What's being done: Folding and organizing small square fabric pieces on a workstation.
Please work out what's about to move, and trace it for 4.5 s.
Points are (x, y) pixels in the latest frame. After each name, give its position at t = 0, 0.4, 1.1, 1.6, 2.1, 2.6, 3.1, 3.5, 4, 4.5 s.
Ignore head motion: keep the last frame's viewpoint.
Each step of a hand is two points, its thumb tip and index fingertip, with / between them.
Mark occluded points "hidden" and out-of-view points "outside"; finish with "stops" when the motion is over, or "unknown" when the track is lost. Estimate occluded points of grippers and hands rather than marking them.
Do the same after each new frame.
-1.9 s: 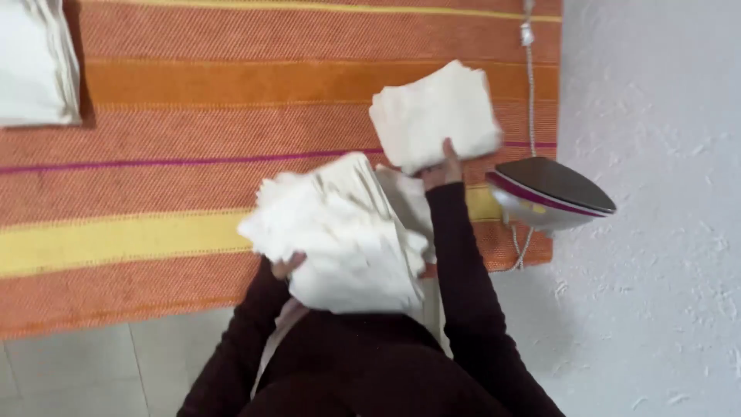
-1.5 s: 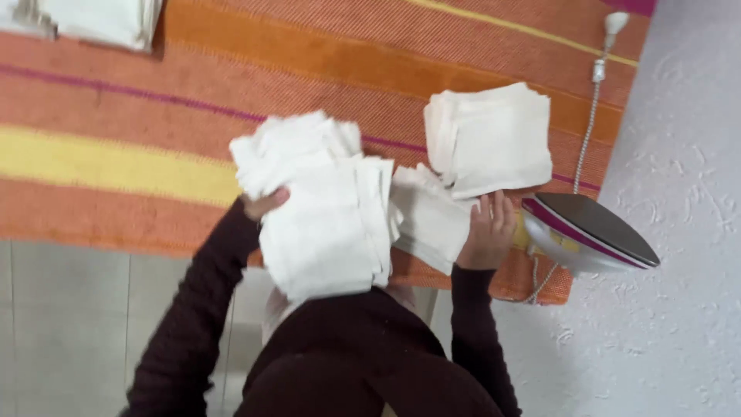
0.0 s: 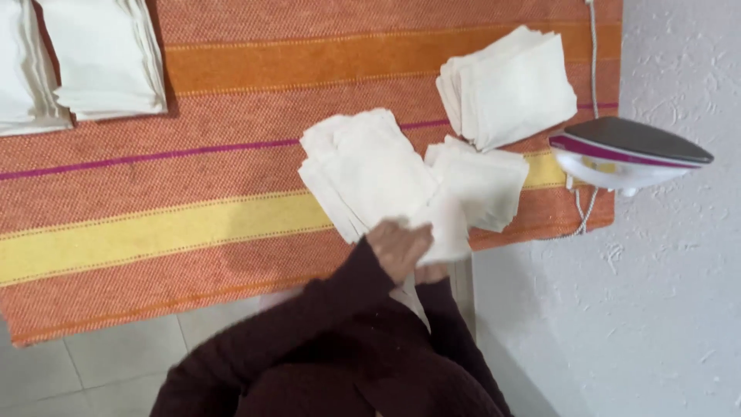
thick uneven stack of white fabric pieces: (368, 171) (368, 171) (368, 171) (368, 171) (368, 171) (368, 171) (365, 155) (366, 140) (412, 68) (375, 61)
thin stack of white fabric pieces: (431, 241) (312, 242) (214, 242) (214, 235) (214, 235) (214, 235) (227, 240) (215, 238) (205, 238) (214, 238)
bright white fabric rectangle: hidden hidden hidden (211, 271) (72, 238) (40, 215) stops
left hand: (425, 245)/(425, 240) (270, 259)/(249, 227) (173, 241)/(151, 222) (150, 278)/(149, 282) outside (194, 239)/(157, 190) (206, 246)/(185, 217) (189, 243)/(170, 225) (166, 247)/(162, 222) (189, 247)/(174, 218)
right hand: (417, 238)/(420, 224) (360, 248)/(359, 219) (262, 238)/(282, 218) (237, 283)/(226, 280) (85, 215)/(76, 183) (306, 200)/(329, 160) (378, 175)/(392, 138) (344, 168)/(365, 127) (410, 120)/(430, 63) (247, 192)/(257, 134)

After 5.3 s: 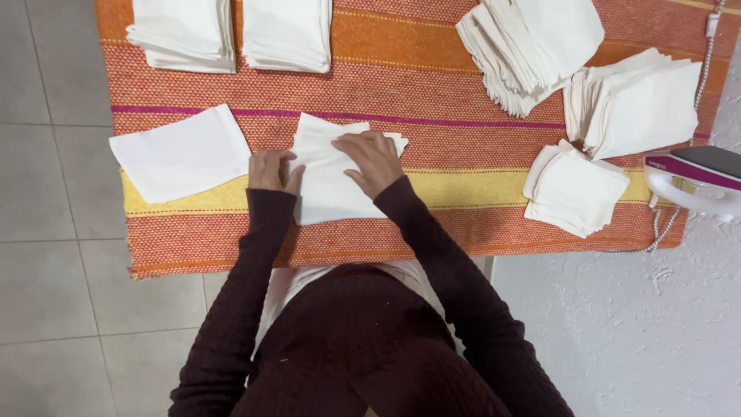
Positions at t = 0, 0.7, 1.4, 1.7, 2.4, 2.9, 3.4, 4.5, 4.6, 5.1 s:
white fabric square: (345, 174) (399, 262) (462, 214) (462, 214) hidden hidden hidden hidden hidden hidden
white fabric square: hidden (349, 174) (364, 163) (369, 174) (436, 222) stops
white fabric square: hidden hidden hidden hidden (344, 165) (350, 165) (380, 207) (368, 180) (364, 179) (372, 196)
left hand: (306, 169)/(293, 152) (362, 255)/(361, 253) (387, 153)/(391, 147) (364, 161)/(380, 151) (402, 222)/(404, 209) (384, 157)/(392, 141) (362, 189)/(363, 184) (334, 158)/(332, 148) (334, 159)/(338, 153) (324, 178)/(323, 173)
right hand: (346, 170)/(335, 142) (428, 254)/(441, 242) (395, 161)/(413, 144) (386, 185)/(389, 178) (479, 198)/(481, 199) (426, 173)/(437, 160) (419, 220)/(418, 207) (400, 166)/(419, 143) (383, 168)/(397, 143) (403, 188)/(410, 178)

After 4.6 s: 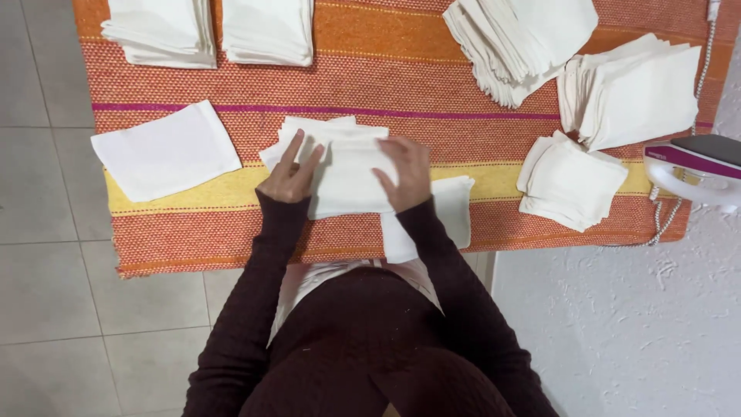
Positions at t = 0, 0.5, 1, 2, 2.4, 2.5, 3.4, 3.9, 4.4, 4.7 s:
white fabric square: (347, 177) (357, 194) (354, 182) (428, 224) (430, 224) (431, 222) (428, 221) (428, 231) (447, 202) (445, 202)
left hand: (315, 157)/(319, 150) (306, 176)/(304, 171) (328, 167)/(303, 153) (394, 216)/(389, 207) (402, 215)/(397, 194) (401, 215)/(396, 196) (395, 214)/(394, 197) (398, 213)/(400, 191) (409, 186)/(406, 175) (397, 221)/(391, 216)
right hand: (367, 166)/(379, 139) (388, 186)/(395, 175) (380, 162)/(393, 152) (461, 200)/(469, 199) (466, 204)/(471, 205) (466, 205)/(472, 206) (451, 201)/(466, 190) (453, 217)/(463, 210) (431, 219)/(447, 201) (406, 231)/(412, 224)

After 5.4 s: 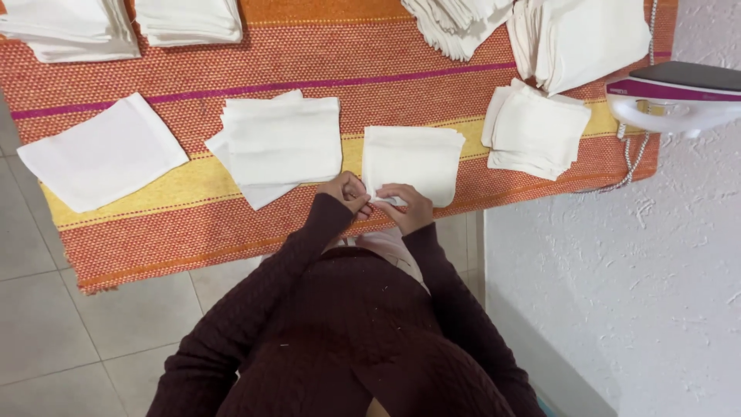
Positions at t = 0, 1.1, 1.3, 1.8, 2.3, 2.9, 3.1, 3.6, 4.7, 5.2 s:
white fabric square: (284, 141) (284, 141) (284, 141) (284, 141) (284, 139) (385, 188) (411, 181) (414, 170) (413, 166) (409, 162)
left hand: (367, 198)/(361, 192) (370, 194)/(365, 182) (366, 200)/(369, 188) (350, 183)/(343, 185) (248, 121)/(228, 114) (337, 181)/(341, 172) (381, 148)/(383, 143) (382, 140)/(384, 135) (378, 155)/(372, 151) (319, 122)/(321, 115)
right hand: (375, 204)/(381, 199) (391, 194)/(398, 178) (418, 183)/(434, 167) (382, 198)/(379, 189) (330, 136)/(326, 125) (415, 191)/(420, 174) (449, 171)/(454, 173) (453, 156)/(457, 158) (442, 155)/(451, 146) (382, 167)/(388, 156)

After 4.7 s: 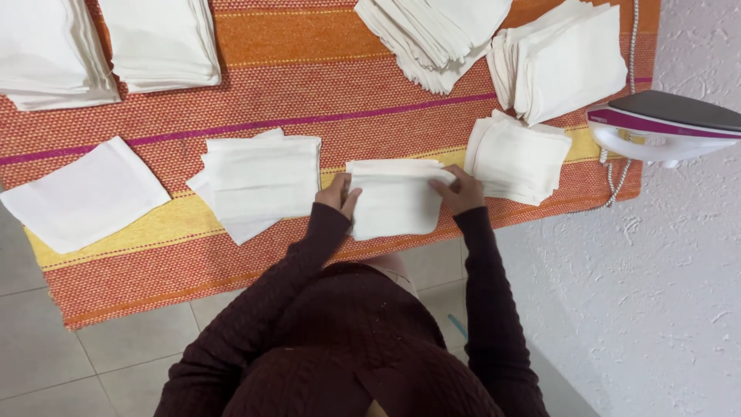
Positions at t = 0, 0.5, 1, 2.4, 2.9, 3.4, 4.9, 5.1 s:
left hand: (360, 192)/(354, 187) (300, 165)/(301, 158) (281, 165)/(275, 159) (213, 160)/(202, 149) (223, 174)/(217, 171) (229, 162)/(204, 146) (217, 194)/(208, 186) (221, 205)/(219, 195)
right hand: (426, 187)/(435, 177) (365, 202)/(371, 191) (319, 172)/(322, 153) (240, 198)/(234, 186) (226, 180)/(224, 175) (251, 204)/(244, 200) (242, 215)/(242, 210) (231, 205)/(229, 201)

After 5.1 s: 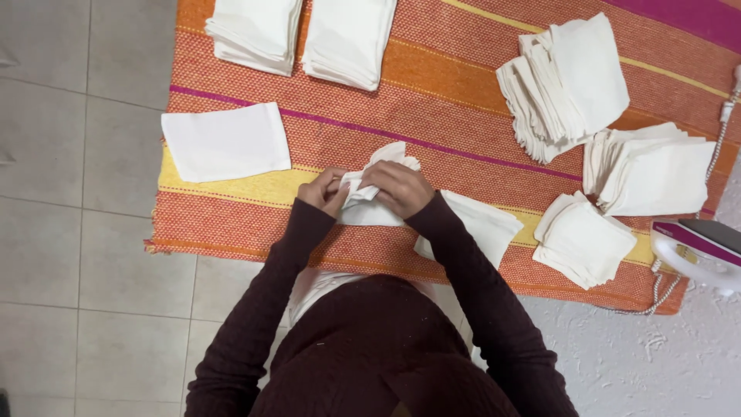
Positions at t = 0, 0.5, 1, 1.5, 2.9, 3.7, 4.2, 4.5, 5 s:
thin stack of white fabric pieces: (373, 188) (394, 184) (379, 223) (366, 198) (351, 199) (351, 199) (351, 199) (354, 197) (355, 206)
white fabric square: hidden hidden hidden hidden (602, 69) (441, 196) (368, 228) (357, 207) (357, 208)
left hand: (349, 188)/(351, 180) (386, 191)/(380, 179) (349, 235)/(366, 217) (404, 214)/(408, 192) (412, 219)/(424, 193) (413, 167)/(427, 171) (343, 220)/(334, 226) (327, 186)/(317, 187) (341, 195)/(316, 184)
right hand: (368, 191)/(365, 187) (387, 191)/(386, 169) (430, 230)/(430, 210) (517, 218)/(523, 210) (585, 112)/(588, 108) (469, 229)/(471, 224) (407, 226)/(411, 214) (390, 203)/(400, 190) (374, 209)/(393, 197)

